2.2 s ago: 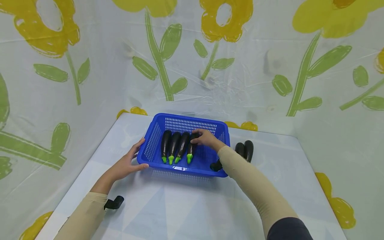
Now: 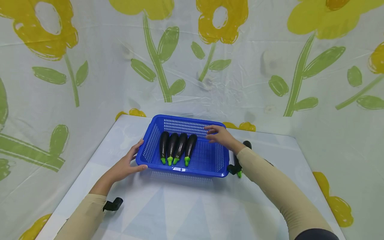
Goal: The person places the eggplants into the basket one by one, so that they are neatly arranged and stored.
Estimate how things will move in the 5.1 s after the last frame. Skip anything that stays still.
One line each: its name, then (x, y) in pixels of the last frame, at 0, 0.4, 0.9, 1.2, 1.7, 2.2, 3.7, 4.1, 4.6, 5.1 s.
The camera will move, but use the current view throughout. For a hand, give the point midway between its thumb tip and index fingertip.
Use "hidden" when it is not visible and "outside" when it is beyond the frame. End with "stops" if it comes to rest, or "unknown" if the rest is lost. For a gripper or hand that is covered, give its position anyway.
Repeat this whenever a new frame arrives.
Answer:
right hand: (204, 133) (210, 131) (218, 130) (222, 131) (232, 136) (241, 141) (245, 147) (247, 146) (247, 143) (244, 142)

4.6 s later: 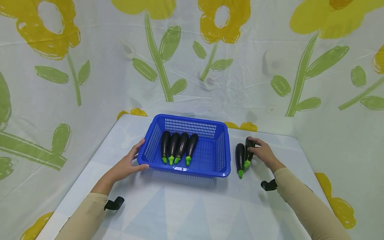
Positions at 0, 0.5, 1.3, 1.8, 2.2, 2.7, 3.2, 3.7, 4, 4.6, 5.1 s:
dark purple eggplant with green stem: (249, 151) (246, 150) (240, 146) (236, 142) (232, 140) (225, 138) (216, 138) (209, 138) (208, 137) (204, 142) (202, 146)
right hand: (248, 143) (245, 142) (239, 137) (235, 133) (231, 131) (223, 129) (213, 129) (205, 129) (205, 128) (200, 134) (198, 138)

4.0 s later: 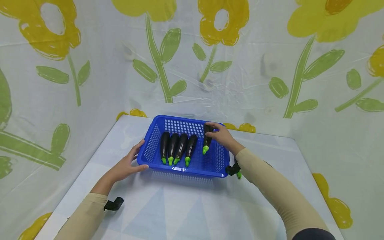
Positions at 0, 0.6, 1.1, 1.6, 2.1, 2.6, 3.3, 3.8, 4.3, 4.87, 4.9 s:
dark purple eggplant with green stem: (208, 137) (203, 143) (202, 146) (198, 151) stops
right hand: (205, 129) (199, 135) (197, 138) (197, 143) (197, 141) (199, 138) (203, 134) (211, 131) (221, 129) (232, 133) (232, 134)

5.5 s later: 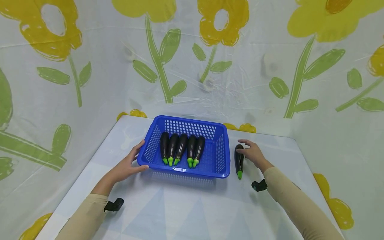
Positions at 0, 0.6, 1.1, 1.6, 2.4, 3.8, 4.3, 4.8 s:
dark purple eggplant with green stem: (239, 160) (239, 160) (239, 160) (239, 158) (238, 149) (218, 141) (210, 142) (208, 144)
right hand: (238, 146) (237, 150) (237, 150) (238, 147) (236, 138) (217, 129) (208, 131) (204, 134)

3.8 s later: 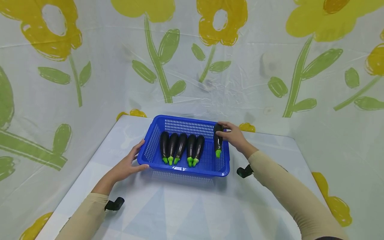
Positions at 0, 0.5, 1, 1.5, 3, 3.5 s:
dark purple eggplant with green stem: (218, 140) (210, 141) (207, 143) (207, 147) (211, 153) (211, 153)
right hand: (217, 128) (208, 130) (204, 133) (203, 136) (205, 138) (207, 137)

